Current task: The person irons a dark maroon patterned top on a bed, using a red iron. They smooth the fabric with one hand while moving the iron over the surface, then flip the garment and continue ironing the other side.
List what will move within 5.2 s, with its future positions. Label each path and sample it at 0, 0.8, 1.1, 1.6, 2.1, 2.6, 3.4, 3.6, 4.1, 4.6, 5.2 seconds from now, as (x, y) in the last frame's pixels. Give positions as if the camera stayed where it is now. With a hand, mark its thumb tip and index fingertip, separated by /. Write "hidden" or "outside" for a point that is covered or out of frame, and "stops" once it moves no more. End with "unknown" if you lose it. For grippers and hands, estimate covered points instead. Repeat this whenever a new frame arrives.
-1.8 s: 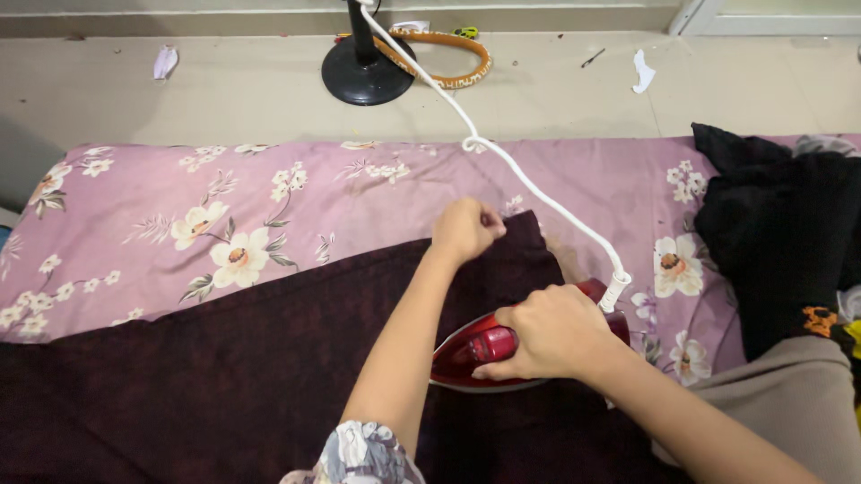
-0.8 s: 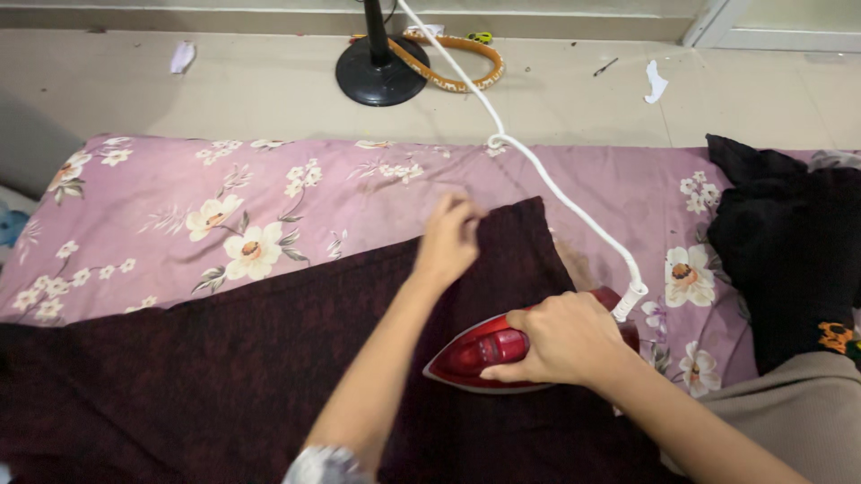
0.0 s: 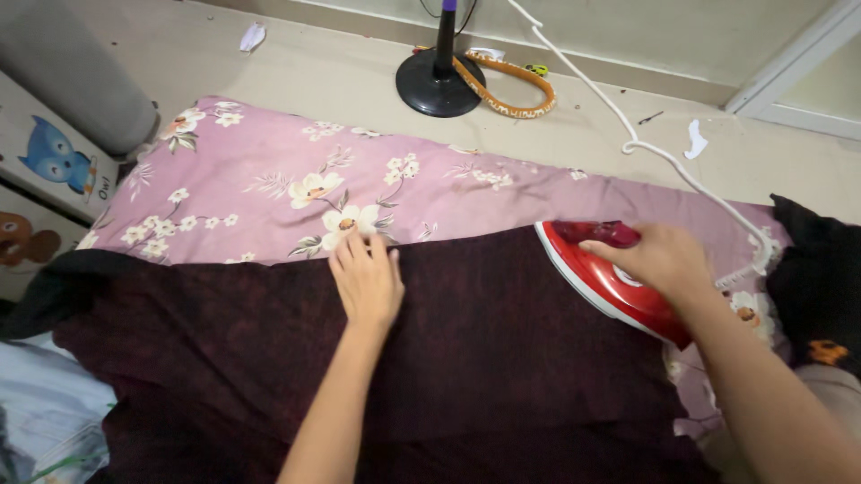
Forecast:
red iron: (619, 280) (587, 274) (568, 262) (530, 253) (439, 268) (319, 281) (540, 279) (612, 285) (472, 286) (332, 295) (602, 267)
left hand: (396, 254)/(379, 239) (432, 322)/(413, 283) (384, 325)/(364, 285) (290, 369)/(270, 319) (251, 332)/(209, 301) (202, 332)/(160, 305) (206, 337)/(168, 310) (211, 335)/(174, 308) (211, 332)/(169, 304) (213, 332)/(176, 305) (219, 334)/(180, 310)
right hand: (586, 250)/(623, 247) (571, 281)/(608, 267) (558, 275)/(589, 247) (507, 249)/(535, 228) (415, 269)/(453, 249) (291, 295)/(340, 263) (513, 261)/(554, 254) (587, 264)/(625, 262) (451, 278)/(482, 261) (299, 298)/(356, 273) (580, 246)/(625, 253)

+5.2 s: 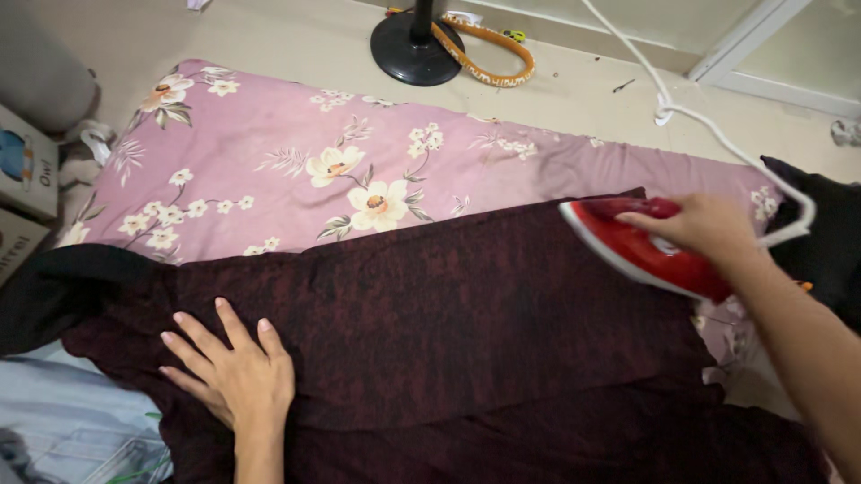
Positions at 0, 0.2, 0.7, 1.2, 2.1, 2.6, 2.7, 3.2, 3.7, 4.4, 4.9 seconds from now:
red iron: (646, 246) (655, 247) (478, 268) (405, 283) (643, 262) (414, 278) (381, 285) (527, 278) (669, 299) (574, 361) (719, 352)
left hand: (267, 324)/(220, 300) (266, 324)/(218, 301) (258, 321)/(197, 301) (254, 324)/(198, 303) (253, 328)/(198, 307) (245, 330)/(189, 310) (243, 332)/(188, 312) (258, 333)/(209, 310) (331, 373)/(304, 336) (318, 375)/(293, 340) (316, 389)/(292, 354)
right hand: (629, 226)/(664, 232) (643, 225)/(670, 234) (458, 271)/(490, 246) (367, 284)/(430, 260) (626, 246)/(649, 243) (383, 281)/(435, 262) (346, 290)/(402, 263) (491, 265)/(546, 266) (646, 286)/(670, 288) (531, 364)/(564, 339) (693, 332)/(718, 323)

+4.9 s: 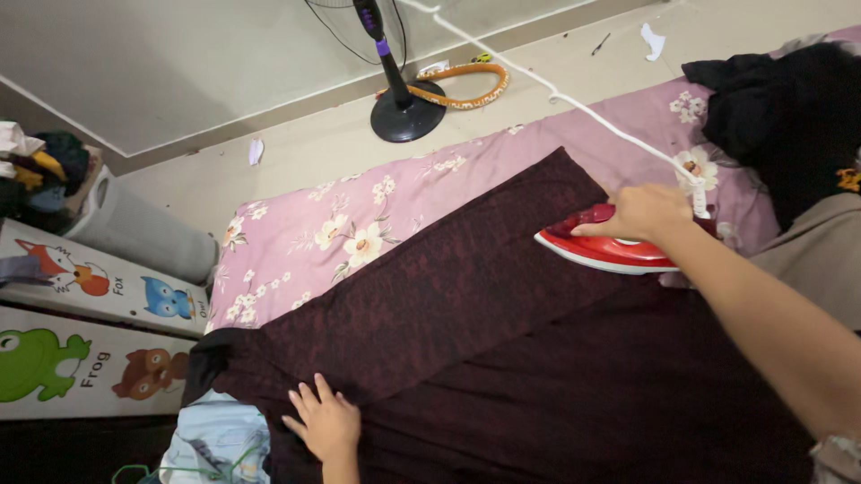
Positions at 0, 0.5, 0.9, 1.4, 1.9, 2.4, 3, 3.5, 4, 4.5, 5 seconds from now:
red iron: (616, 242) (574, 290) (566, 240) (570, 283) (521, 273) (506, 280) (511, 290) (464, 260) (535, 305) (495, 248) (511, 276)
left hand: (340, 395)/(316, 376) (433, 310)/(403, 294) (422, 314)/(393, 298) (422, 320)/(392, 304) (422, 320)/(391, 304) (412, 320)/(383, 305) (430, 302)/(402, 284) (432, 306)/(404, 288) (422, 310)/(395, 291) stops
right hand: (575, 237)/(616, 217) (550, 315)/(571, 278) (524, 234)/(569, 219) (554, 302)/(566, 263) (491, 258)/(524, 251) (469, 265)/(502, 249) (481, 278)/(510, 264) (432, 241)/(463, 230) (501, 297)/(529, 269) (467, 230)/(501, 218) (478, 264)/(508, 243)

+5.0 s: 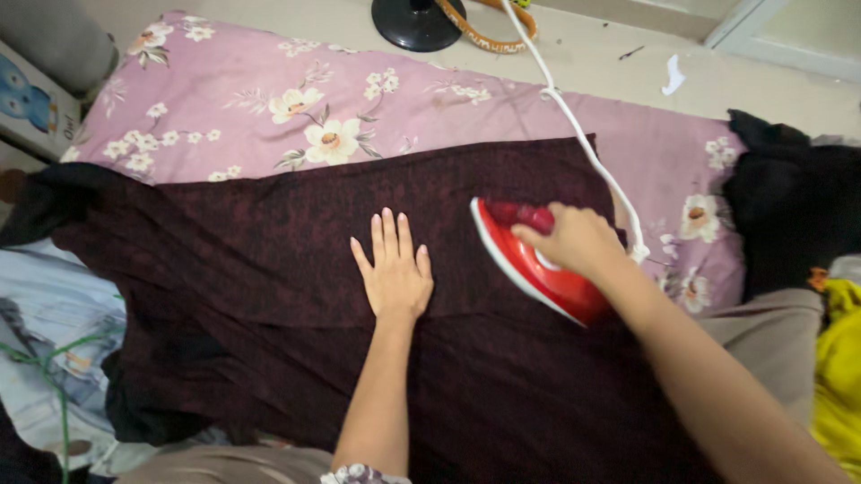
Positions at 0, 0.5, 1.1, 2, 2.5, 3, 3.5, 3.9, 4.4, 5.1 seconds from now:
red iron: (541, 261) (531, 274) (496, 208) (494, 247) (482, 212) (522, 294) (476, 201) (483, 217) (576, 279) (517, 173)
left hand: (423, 249)/(399, 215) (424, 253)/(401, 219) (425, 249)/(402, 216) (422, 249)/(399, 215) (419, 246)/(396, 212) (420, 247)/(396, 212) (422, 243)/(399, 210) (417, 244)/(394, 209) (433, 246)/(407, 210) (464, 244)/(443, 209)
right hand: (515, 233)/(550, 224) (509, 255)/(548, 251) (469, 177)/(503, 174) (468, 219)/(510, 220) (454, 183)/(488, 176) (493, 277)/(530, 264) (448, 168)/(488, 165) (452, 190)/(487, 180) (549, 260)/(589, 248) (492, 141)/(528, 141)

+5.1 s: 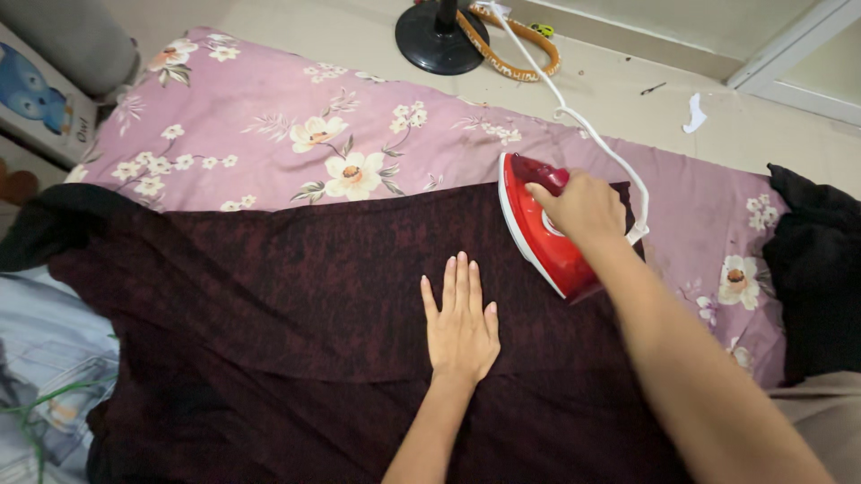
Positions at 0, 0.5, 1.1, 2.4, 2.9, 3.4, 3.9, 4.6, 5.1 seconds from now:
red iron: (552, 226) (633, 330) (639, 228) (639, 257) (619, 297) (614, 260) (506, 343) (331, 290) (367, 360)
dark maroon patterned top: (377, 363) (377, 363) (377, 363) (377, 363) (377, 363) (377, 363) (373, 373) (360, 369) (338, 376)
left hand: (491, 303)/(469, 261) (495, 308)/(468, 265) (553, 315)/(526, 269) (555, 315)/(531, 270) (503, 326)/(474, 279) (311, 356)/(278, 303) (181, 328)/(110, 310) (142, 325)/(105, 300) (77, 333)/(39, 316)
right hand: (528, 191)/(565, 192) (610, 303)/(650, 295) (627, 190)/(659, 198) (624, 219)/(644, 223) (603, 266)/(628, 266) (598, 221)/(622, 235) (489, 342)/(526, 318) (281, 266)/(338, 255) (336, 369)/(386, 334)

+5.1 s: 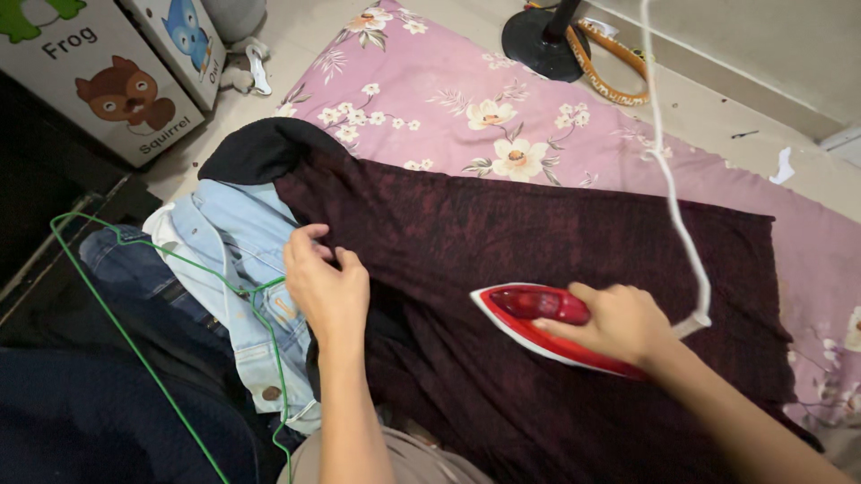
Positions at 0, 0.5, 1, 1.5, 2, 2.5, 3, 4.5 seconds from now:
red iron: (561, 327) (493, 302) (712, 333) (728, 334) (737, 326) (720, 451) (710, 443) (758, 391)
dark maroon patterned top: (525, 336) (523, 342) (522, 339) (525, 342) (534, 359) (534, 359) (568, 350) (555, 316)
left hand: (340, 253)/(321, 232) (344, 249)/(331, 233) (388, 259)/(371, 232) (423, 277)/(416, 258) (437, 281)/(442, 263) (456, 245)/(429, 207) (473, 158)/(417, 110) (664, 234)/(676, 193)
right hand: (540, 329)/(573, 309) (463, 299)/(503, 279) (696, 307)/(731, 309) (710, 303)/(733, 317) (722, 297)/(744, 305) (711, 473)/(713, 430) (696, 466)/(708, 427) (736, 406)/(735, 374)

